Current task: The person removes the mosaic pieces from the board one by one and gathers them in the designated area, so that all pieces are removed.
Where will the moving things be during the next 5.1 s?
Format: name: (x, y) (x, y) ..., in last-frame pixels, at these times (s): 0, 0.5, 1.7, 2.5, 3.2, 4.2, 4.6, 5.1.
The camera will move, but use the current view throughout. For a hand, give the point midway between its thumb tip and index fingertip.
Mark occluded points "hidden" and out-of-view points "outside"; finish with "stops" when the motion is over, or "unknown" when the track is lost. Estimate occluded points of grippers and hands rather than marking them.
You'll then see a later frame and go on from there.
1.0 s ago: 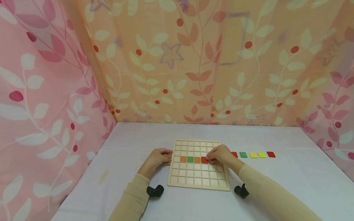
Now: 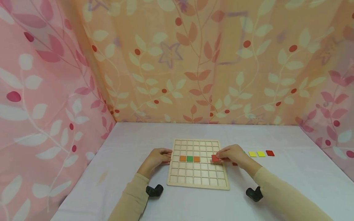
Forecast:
red square tile: (216, 158) (229, 160) (247, 163) (246, 162) hidden (246, 163) stops
right hand: (216, 157) (230, 158) (248, 161) (249, 160) (222, 154) (200, 160) stops

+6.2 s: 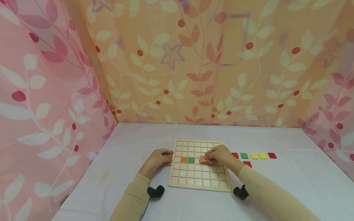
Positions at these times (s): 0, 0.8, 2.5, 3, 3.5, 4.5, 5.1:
orange square tile: (203, 159) (234, 157) (258, 164) stops
right hand: (204, 157) (235, 156) (260, 162) (263, 162) unknown

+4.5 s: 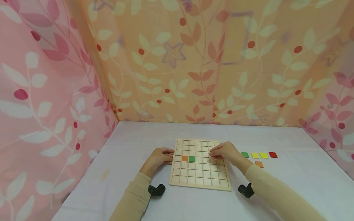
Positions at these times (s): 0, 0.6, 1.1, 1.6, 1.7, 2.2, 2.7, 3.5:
green square tile: (192, 159) (192, 159) (192, 159) (192, 159) (192, 158) (192, 159) (194, 157) (223, 158)
right hand: (209, 154) (197, 157) (194, 159) (193, 159) (193, 158) (193, 157) (195, 156) (224, 157)

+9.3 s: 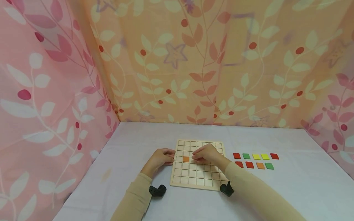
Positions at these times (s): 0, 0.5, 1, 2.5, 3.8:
orange square tile: (186, 159) (186, 159) (186, 159) (186, 159) (229, 152)
right hand: (192, 157) (188, 158) (187, 159) (186, 158) (230, 151)

